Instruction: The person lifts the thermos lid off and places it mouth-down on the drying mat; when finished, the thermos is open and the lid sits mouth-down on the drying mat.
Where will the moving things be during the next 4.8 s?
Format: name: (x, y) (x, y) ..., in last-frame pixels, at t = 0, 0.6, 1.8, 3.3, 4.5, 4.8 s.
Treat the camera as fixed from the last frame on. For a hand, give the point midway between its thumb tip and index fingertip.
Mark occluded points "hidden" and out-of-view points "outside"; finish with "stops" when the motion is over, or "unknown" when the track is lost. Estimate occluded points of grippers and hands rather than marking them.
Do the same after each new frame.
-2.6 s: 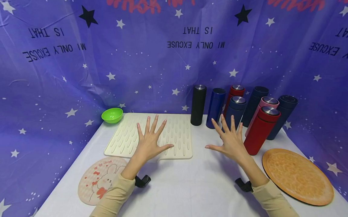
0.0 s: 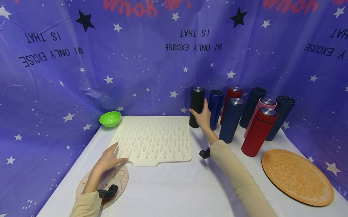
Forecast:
black thermos body: (196, 110) (196, 110) (201, 130) (201, 149) (200, 150) (199, 152)
black thermos lid with steel top: (198, 91) (198, 91) (195, 106) (178, 146) (176, 142) (176, 148)
left hand: (120, 152) (121, 153) (121, 153) (179, 150) (179, 142) (180, 151)
right hand: (197, 103) (197, 102) (200, 120) (191, 149) (190, 149) (190, 152)

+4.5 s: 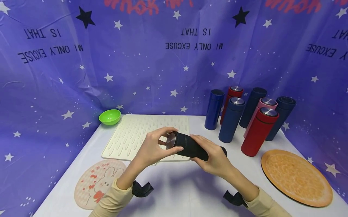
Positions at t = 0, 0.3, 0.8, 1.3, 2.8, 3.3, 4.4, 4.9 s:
black thermos lid with steel top: (176, 142) (176, 147) (176, 145) (178, 146) (176, 142) (180, 148) (179, 143) (180, 147)
left hand: (179, 142) (180, 150) (179, 146) (182, 148) (181, 145) (182, 150) (182, 146) (182, 150)

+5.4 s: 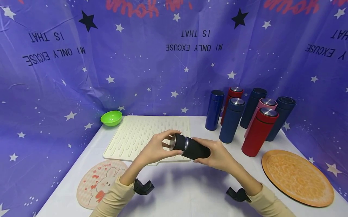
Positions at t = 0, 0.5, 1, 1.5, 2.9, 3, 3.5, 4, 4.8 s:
black thermos body: (200, 151) (201, 151) (201, 147) (202, 136) (195, 118) (195, 117) (194, 114) (195, 110) (195, 109)
black thermos lid with steel top: (178, 142) (178, 145) (170, 136) (153, 130) (134, 120) (133, 120) stops
left hand: (181, 145) (179, 146) (172, 137) (154, 131) (133, 119) (132, 119) (131, 122) (129, 120) (129, 130)
right hand: (192, 152) (193, 151) (195, 146) (201, 131) (196, 111) (196, 110) (196, 106) (196, 103) (194, 102)

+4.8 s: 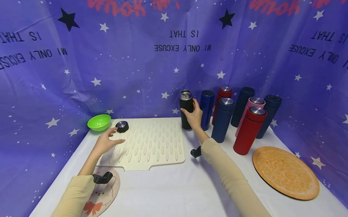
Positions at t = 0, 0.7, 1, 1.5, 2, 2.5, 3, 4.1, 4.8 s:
left hand: (119, 134) (112, 152) (111, 154) stops
right hand: (185, 103) (186, 103) (188, 104) (189, 109) (193, 120) (219, 127) (251, 128) (253, 130) (251, 131)

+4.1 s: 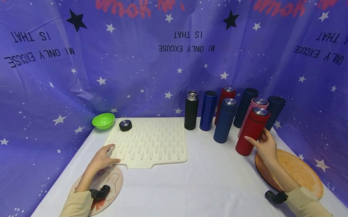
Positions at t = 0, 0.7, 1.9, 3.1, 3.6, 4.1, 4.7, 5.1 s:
red thermos body: (251, 136) (250, 137) (208, 140) (188, 144) (188, 146) (187, 144) (189, 146) (190, 145)
red thermos lid with steel top: (260, 115) (255, 115) (196, 121) (166, 138) (164, 141) (164, 137) (165, 140) (167, 140)
right hand: (255, 130) (253, 131) (206, 136) (183, 144) (183, 146) (184, 146) (185, 148) (187, 147)

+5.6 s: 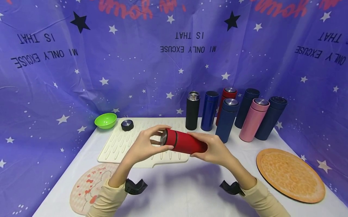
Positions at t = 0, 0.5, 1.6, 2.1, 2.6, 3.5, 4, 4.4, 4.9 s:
red thermos body: (191, 143) (193, 146) (192, 145) (192, 146) (191, 143) (190, 141) (192, 139) (193, 133) (194, 125)
red thermos lid with steel top: (169, 138) (169, 143) (168, 141) (169, 142) (168, 137) (164, 134) (155, 128) (149, 126) (146, 123)
left hand: (171, 139) (171, 144) (171, 142) (171, 143) (170, 139) (166, 134) (156, 129) (151, 126) (147, 122)
right hand: (189, 146) (189, 148) (188, 147) (189, 148) (189, 146) (189, 143) (191, 138) (193, 130) (195, 121)

